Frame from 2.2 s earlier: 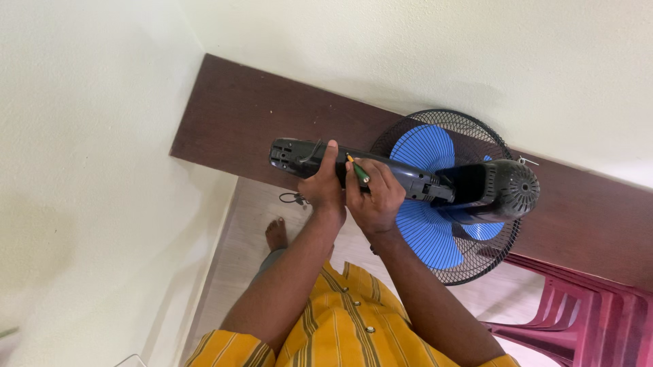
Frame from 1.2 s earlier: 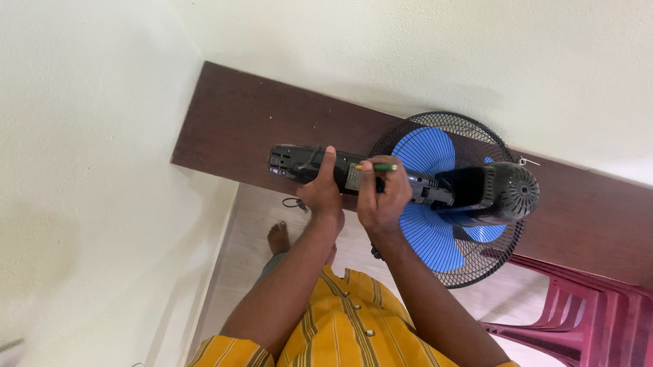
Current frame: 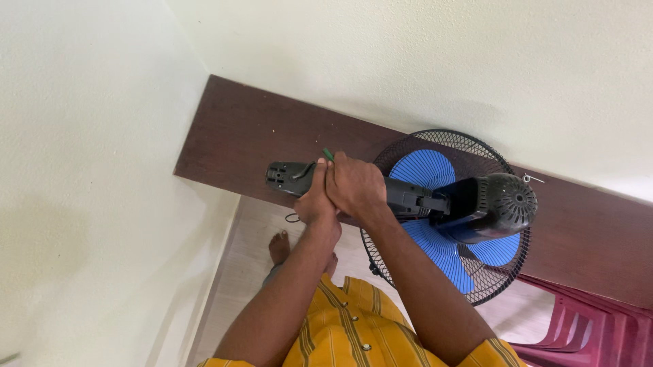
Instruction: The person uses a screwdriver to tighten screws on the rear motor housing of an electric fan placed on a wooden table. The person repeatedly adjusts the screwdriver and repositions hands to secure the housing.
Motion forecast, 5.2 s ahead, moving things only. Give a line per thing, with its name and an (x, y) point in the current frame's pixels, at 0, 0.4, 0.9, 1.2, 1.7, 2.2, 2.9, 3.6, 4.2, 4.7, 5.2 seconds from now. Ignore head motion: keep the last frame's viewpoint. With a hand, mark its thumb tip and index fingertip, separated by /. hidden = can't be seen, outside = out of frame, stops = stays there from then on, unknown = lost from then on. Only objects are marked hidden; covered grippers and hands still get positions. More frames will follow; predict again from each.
black electric fan with blue blades: (428, 203) (424, 209) (424, 214) (419, 219) (420, 219) (419, 218) (422, 221) (426, 215) stops
green-handled screwdriver: (331, 157) (330, 162) (336, 171) (346, 176) (347, 178) (346, 179) (350, 176) (360, 153) (349, 181) (349, 183) (346, 185)
left hand: (323, 163)/(326, 179) (320, 167)/(323, 174) (319, 170)/(324, 179) (313, 171)/(317, 187) (320, 177)/(325, 178) (321, 179)/(327, 181) (327, 176)/(324, 189) (315, 173)/(323, 187) stops
right hand: (329, 163)/(339, 169) (331, 169)/(339, 173) (340, 178)/(341, 168) (354, 185)/(354, 173) (355, 185)/(357, 178) (353, 185)/(355, 179) (354, 182)/(358, 179) (352, 155)/(345, 155) (345, 181)/(349, 170) (346, 184)/(349, 171) (345, 185)/(343, 178)

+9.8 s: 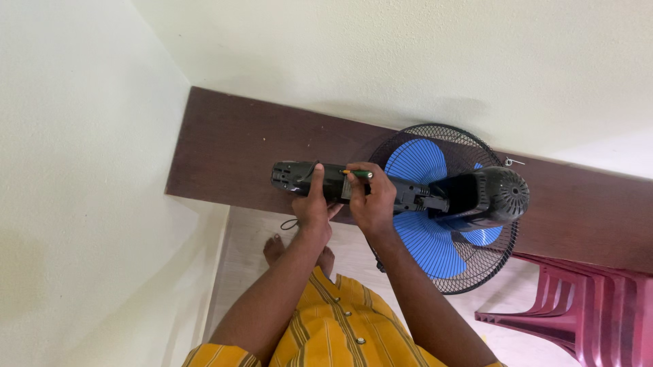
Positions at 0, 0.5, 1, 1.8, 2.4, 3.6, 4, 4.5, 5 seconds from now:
green-handled screwdriver: (358, 173) (353, 162) (355, 157) (306, 196) (300, 203) (297, 201) (294, 204) (288, 201) (287, 203)
left hand: (320, 170)/(319, 184) (324, 173)/(319, 181) (274, 171)/(296, 175) (279, 165)/(289, 176) stops
right hand: (351, 174)/(352, 168) (340, 166)/(355, 172) (346, 160)/(359, 170) (298, 198)/(299, 190) (295, 204)/(294, 193) (294, 203)/(293, 192) (296, 203)/(287, 194) (279, 202)/(293, 201) (280, 206)/(289, 197)

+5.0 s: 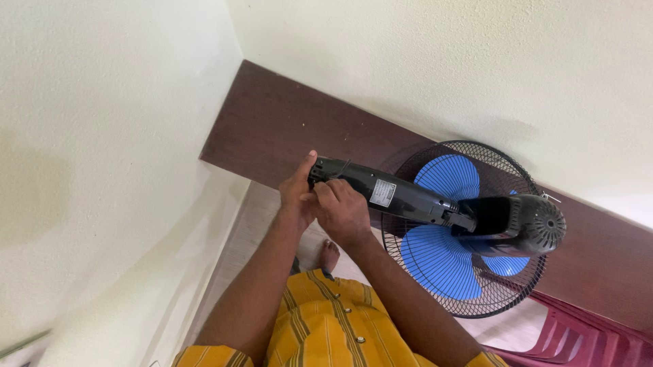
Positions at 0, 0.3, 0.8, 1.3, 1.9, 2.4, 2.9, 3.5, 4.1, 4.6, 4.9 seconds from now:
right hand: (307, 195)/(318, 188) (308, 198)/(320, 201) (317, 187)/(322, 176) (314, 191)/(313, 173) (308, 197)/(317, 187) (307, 200)/(319, 196) (311, 197)/(321, 197) (312, 200)/(316, 194) (309, 191)/(319, 185) (308, 195)/(317, 188) (311, 189)/(319, 183)

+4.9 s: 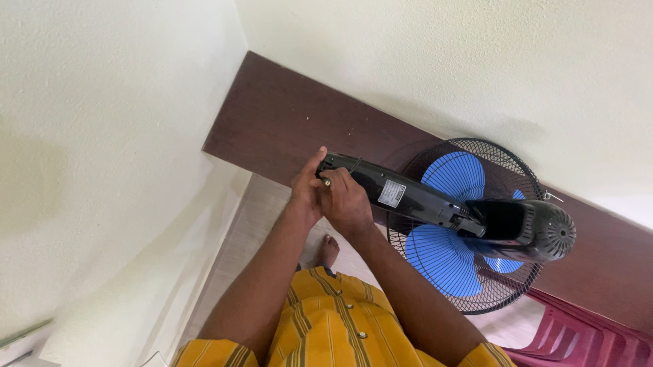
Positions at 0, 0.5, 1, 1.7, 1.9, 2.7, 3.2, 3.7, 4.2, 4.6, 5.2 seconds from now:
black electric fan with blue blades: (461, 218) (460, 216) (460, 216) (461, 216) (462, 217) (452, 222) (446, 224) (447, 232) (450, 218) stops
green-handled screwdriver: (326, 181) (330, 195) (329, 195) (324, 195) (328, 194) (369, 180) (369, 182) (373, 173) (347, 151) (332, 153) (346, 146)
left hand: (321, 151)/(332, 164) (320, 149)/(328, 161) (320, 149)/(328, 162) (320, 147)/(329, 163) (320, 150)/(329, 160) (307, 151)/(325, 158) (289, 158)/(314, 157) (293, 162)/(308, 155) (296, 171)/(304, 162) (299, 167)/(318, 151) (294, 163)/(311, 153)
right hand: (315, 183)/(324, 177) (319, 193)/(327, 182) (318, 194)/(328, 185) (315, 193)/(324, 184) (316, 191)/(326, 184) (360, 177)/(366, 174) (344, 200)/(370, 183) (353, 192)/(376, 183) (339, 156)/(335, 155) (323, 158)/(321, 158) (333, 146)/(334, 151)

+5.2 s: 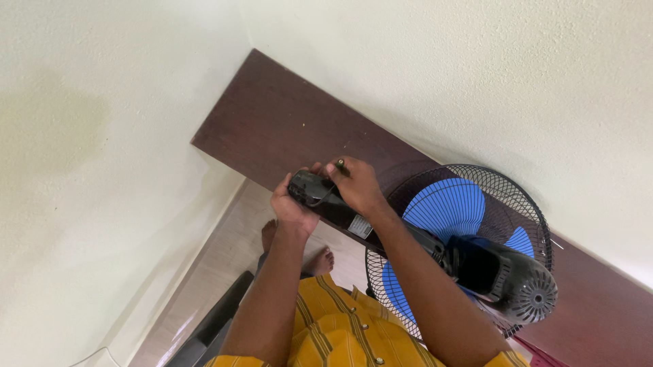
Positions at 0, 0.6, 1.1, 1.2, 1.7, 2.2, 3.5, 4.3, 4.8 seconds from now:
green-handled screwdriver: (342, 167) (340, 180) (346, 175) (348, 176) (313, 200) (314, 203) (310, 198) (305, 203) (300, 205)
left hand: (287, 177)/(305, 169) (299, 173)/(303, 171) (300, 170)/(307, 174) (300, 170)/(305, 174) (301, 169)/(308, 180) (304, 167)/(310, 180) (304, 167)/(310, 178) (307, 167)/(311, 180) (301, 164)/(314, 180)
right hand: (329, 166)/(330, 170) (334, 180)/(346, 183) (335, 171)/(339, 171) (333, 174)/(331, 176) (310, 199)/(314, 184) (309, 208)/(313, 200) (306, 202)/(304, 194) (306, 204)/(299, 196) (297, 205)/(303, 205)

